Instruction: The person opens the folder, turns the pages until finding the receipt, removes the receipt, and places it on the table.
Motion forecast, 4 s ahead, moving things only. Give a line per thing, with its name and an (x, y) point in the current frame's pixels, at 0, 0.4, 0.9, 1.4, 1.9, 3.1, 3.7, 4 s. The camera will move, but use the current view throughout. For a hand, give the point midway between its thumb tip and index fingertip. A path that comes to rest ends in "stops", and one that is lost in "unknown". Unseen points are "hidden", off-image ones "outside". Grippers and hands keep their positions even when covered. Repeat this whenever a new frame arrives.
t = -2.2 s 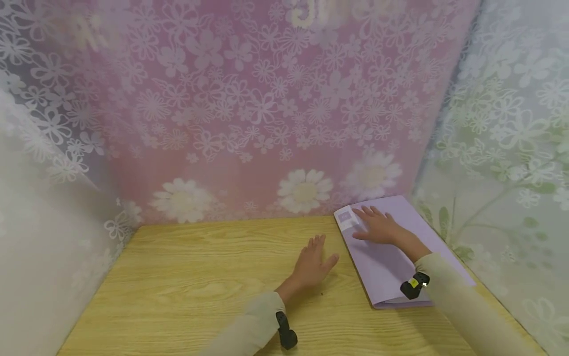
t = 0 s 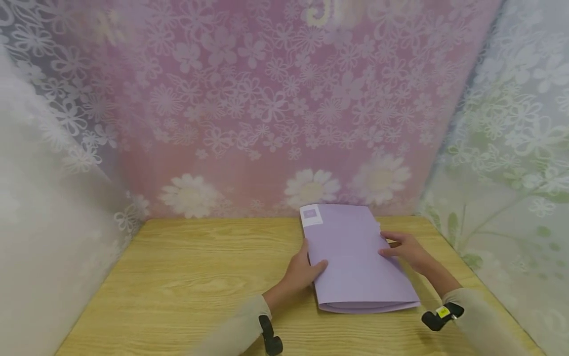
purple folder: (352, 256) (323, 256) (295, 260) (291, 263) (291, 264) (290, 259) (279, 259) (268, 263)
left hand: (321, 247) (291, 248) (264, 253) (261, 256) (275, 264) (303, 287) (291, 251) (259, 233)
right hand: (385, 242) (357, 243) (334, 249) (332, 254) (334, 258) (335, 262) stops

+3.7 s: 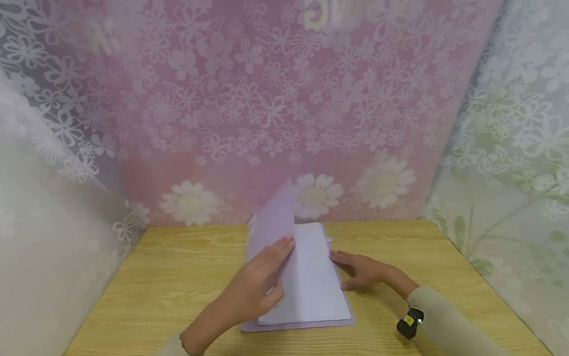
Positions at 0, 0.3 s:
purple folder: (280, 267) (268, 272)
left hand: (291, 261) (258, 243)

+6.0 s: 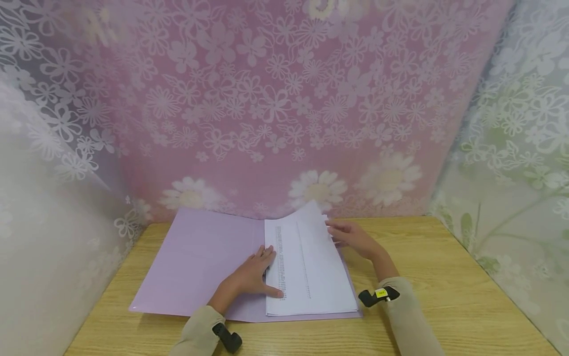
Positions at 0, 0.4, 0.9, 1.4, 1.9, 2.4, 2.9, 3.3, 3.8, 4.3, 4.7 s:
white printed page: (305, 262) (303, 261) (297, 258) (290, 257) (281, 259) (273, 262) (264, 266) (248, 261) (242, 264) stops
right hand: (332, 226) (328, 237) (310, 249) (303, 252) (297, 256) (291, 256) (286, 259) (284, 257) (277, 270) (281, 261) (310, 234)

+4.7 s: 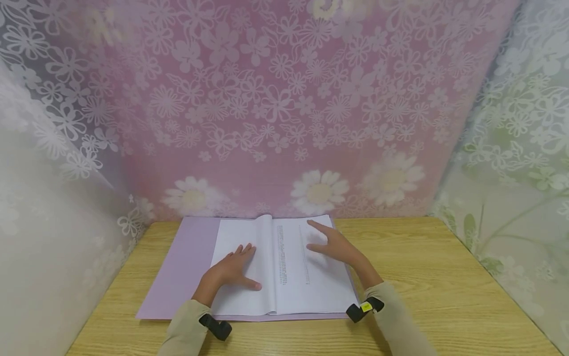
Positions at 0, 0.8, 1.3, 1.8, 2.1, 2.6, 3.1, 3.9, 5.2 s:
white printed page: (309, 264) (308, 264) (309, 264) (309, 264) (310, 261) (310, 260) (308, 261) (301, 262) (281, 258)
right hand: (313, 234) (335, 229) (335, 229) (334, 224) (338, 223) (338, 236) (332, 244) (318, 258) (302, 275)

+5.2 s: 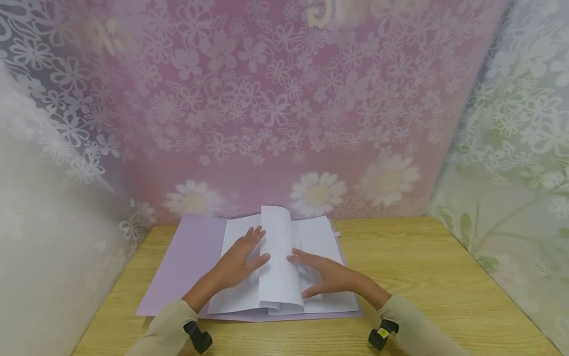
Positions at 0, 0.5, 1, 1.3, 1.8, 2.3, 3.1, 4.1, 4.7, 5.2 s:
white printed page: (280, 258) (269, 260) (255, 260) (253, 259) (245, 264) (239, 265) stops
white printed page: (317, 265) (317, 265) (317, 265) (317, 265) (317, 265) (317, 265) (308, 264) (305, 264) (306, 263) (306, 257)
left hand: (273, 243) (276, 258) (277, 259) unknown
right hand: (301, 275) (295, 277) (286, 278) (282, 277) (295, 260) (319, 237) (332, 233) (330, 231) (329, 225) (330, 230)

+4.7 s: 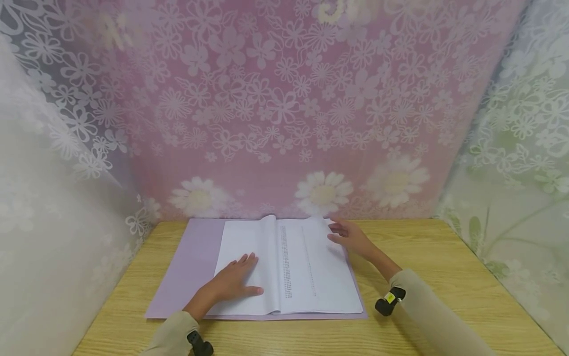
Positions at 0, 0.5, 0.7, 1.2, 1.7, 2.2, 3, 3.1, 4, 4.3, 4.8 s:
white printed page: (314, 264) (314, 259) (312, 259) (308, 260) (299, 259) (289, 260) (280, 259) (279, 259) (268, 260) (254, 261) (249, 263)
right hand: (334, 226) (336, 231) (336, 238) (323, 253) (309, 266) (303, 273) (292, 277) (291, 277) (289, 271) (283, 277) (280, 279)

